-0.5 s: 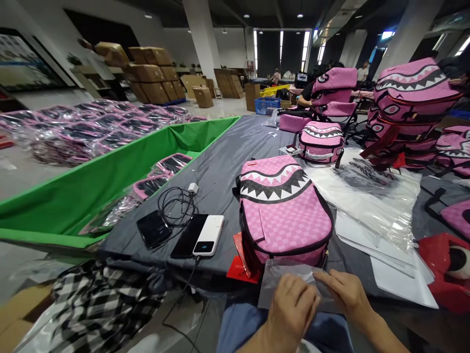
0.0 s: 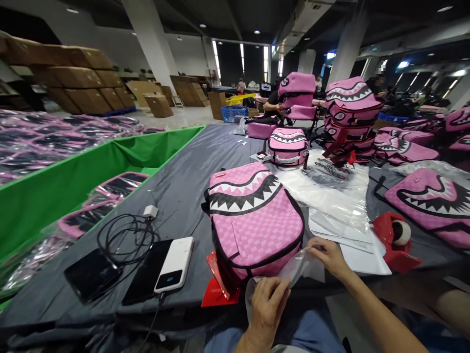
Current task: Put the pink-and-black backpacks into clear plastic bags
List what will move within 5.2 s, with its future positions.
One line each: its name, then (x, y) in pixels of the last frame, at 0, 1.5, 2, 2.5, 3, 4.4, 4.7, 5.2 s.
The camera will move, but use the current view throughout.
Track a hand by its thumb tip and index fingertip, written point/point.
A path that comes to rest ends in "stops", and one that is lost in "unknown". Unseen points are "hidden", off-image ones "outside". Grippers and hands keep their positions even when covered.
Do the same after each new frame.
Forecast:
small translucent wrapping sheet: (288, 275) (280, 274) (270, 247) (257, 260) (262, 281) (264, 294) (263, 299) (279, 284)
left hand: (284, 289)/(288, 279) (249, 278)/(258, 277) (247, 244)/(248, 251) (225, 264)/(241, 264) (241, 286)/(249, 285) (250, 301)/(244, 308) (245, 315)/(249, 316) (273, 292)/(266, 306)
right hand: (306, 248)/(308, 251) (297, 261)/(297, 256) (289, 236)/(290, 237) (286, 254)/(281, 259) (282, 275)/(276, 275) (278, 278)/(282, 281) (283, 289)/(282, 293) (284, 281)/(282, 275)

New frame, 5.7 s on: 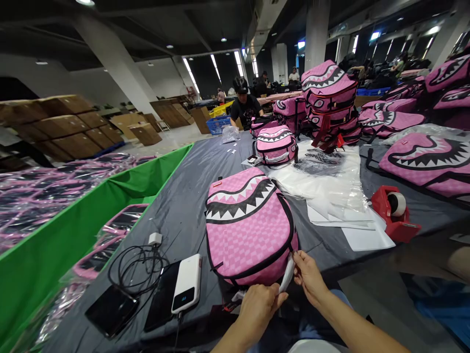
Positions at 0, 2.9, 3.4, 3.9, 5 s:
small translucent wrapping sheet: (287, 275) (302, 260) stops
left hand: (282, 292)/(277, 300) (296, 281)/(298, 286) (299, 286)/(300, 295) (299, 283)/(303, 277) (282, 300)/(296, 290)
right hand: (292, 250)/(294, 259) (378, 237)/(379, 251) (302, 281)/(302, 287) (300, 282)/(297, 284) (313, 283)/(304, 282)

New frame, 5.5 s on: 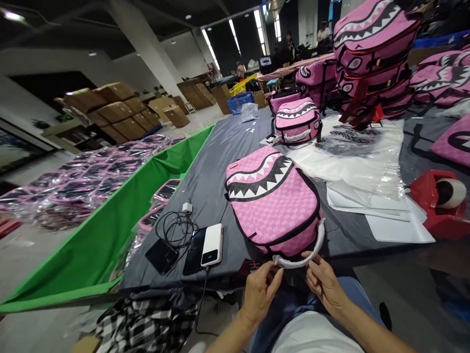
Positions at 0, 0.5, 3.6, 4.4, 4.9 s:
pink-and-black shark-mouth backpack: (273, 204) (273, 201) (255, 208) (260, 204) (260, 204)
small translucent wrapping sheet: (305, 260) (302, 256) (243, 267) (248, 269) (248, 269)
small translucent wrapping sheet: hidden hidden (370, 227) (334, 287) (334, 256)
left hand: (279, 265)/(279, 268) (269, 254)/(273, 252) (310, 268)/(310, 248) (296, 275)/(289, 262) (290, 265)/(297, 259)
right hand: (307, 260)/(302, 254) (303, 257)/(301, 257) (371, 224)/(374, 231) (322, 251)/(322, 255) (304, 237)/(309, 241)

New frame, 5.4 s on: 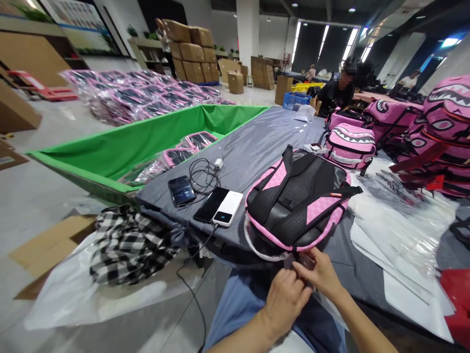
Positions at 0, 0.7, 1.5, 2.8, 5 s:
small translucent wrapping sheet: (322, 300) (308, 286) (284, 289) (285, 284) (287, 280)
left hand: (303, 283)/(304, 287) (290, 260)/(292, 259) (284, 258)/(285, 261) (295, 263)/(296, 262) (290, 261)/(283, 264)
right hand: (296, 261)/(298, 258) (300, 261)/(300, 252) (286, 262)/(279, 257) (288, 269)/(286, 258) (426, 297)/(420, 316)

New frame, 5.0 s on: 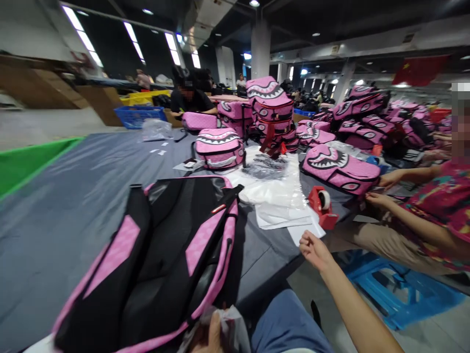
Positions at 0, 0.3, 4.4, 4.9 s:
pink-and-black shark-mouth backpack: (158, 267) (158, 267) (188, 246) (201, 240)
small translucent wrapping sheet: (226, 329) (230, 338) hidden hidden
left hand: (217, 308)/(216, 316) (222, 306)/(218, 305) (149, 187)/(150, 200) (204, 198)/(202, 189)
right hand: (304, 225)/(309, 237) (211, 316)/(229, 312) unknown

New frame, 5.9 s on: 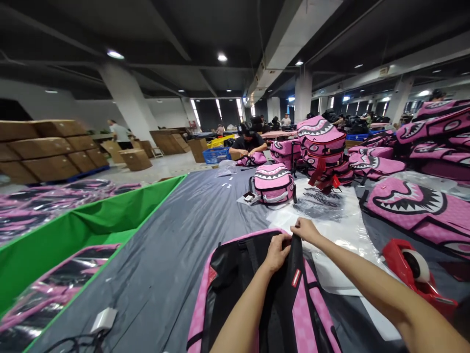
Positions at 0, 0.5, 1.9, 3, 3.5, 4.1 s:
pink-and-black shark-mouth backpack: (261, 302) (265, 307) (272, 320) (271, 310) (271, 314) (269, 316)
left hand: (289, 248)/(293, 241) (299, 254)/(303, 258) unknown
right hand: (291, 228)/(295, 230) (302, 254)/(307, 250) (263, 250)/(263, 230) (274, 250)/(268, 248) (317, 240)/(322, 249) (296, 262)/(292, 251)

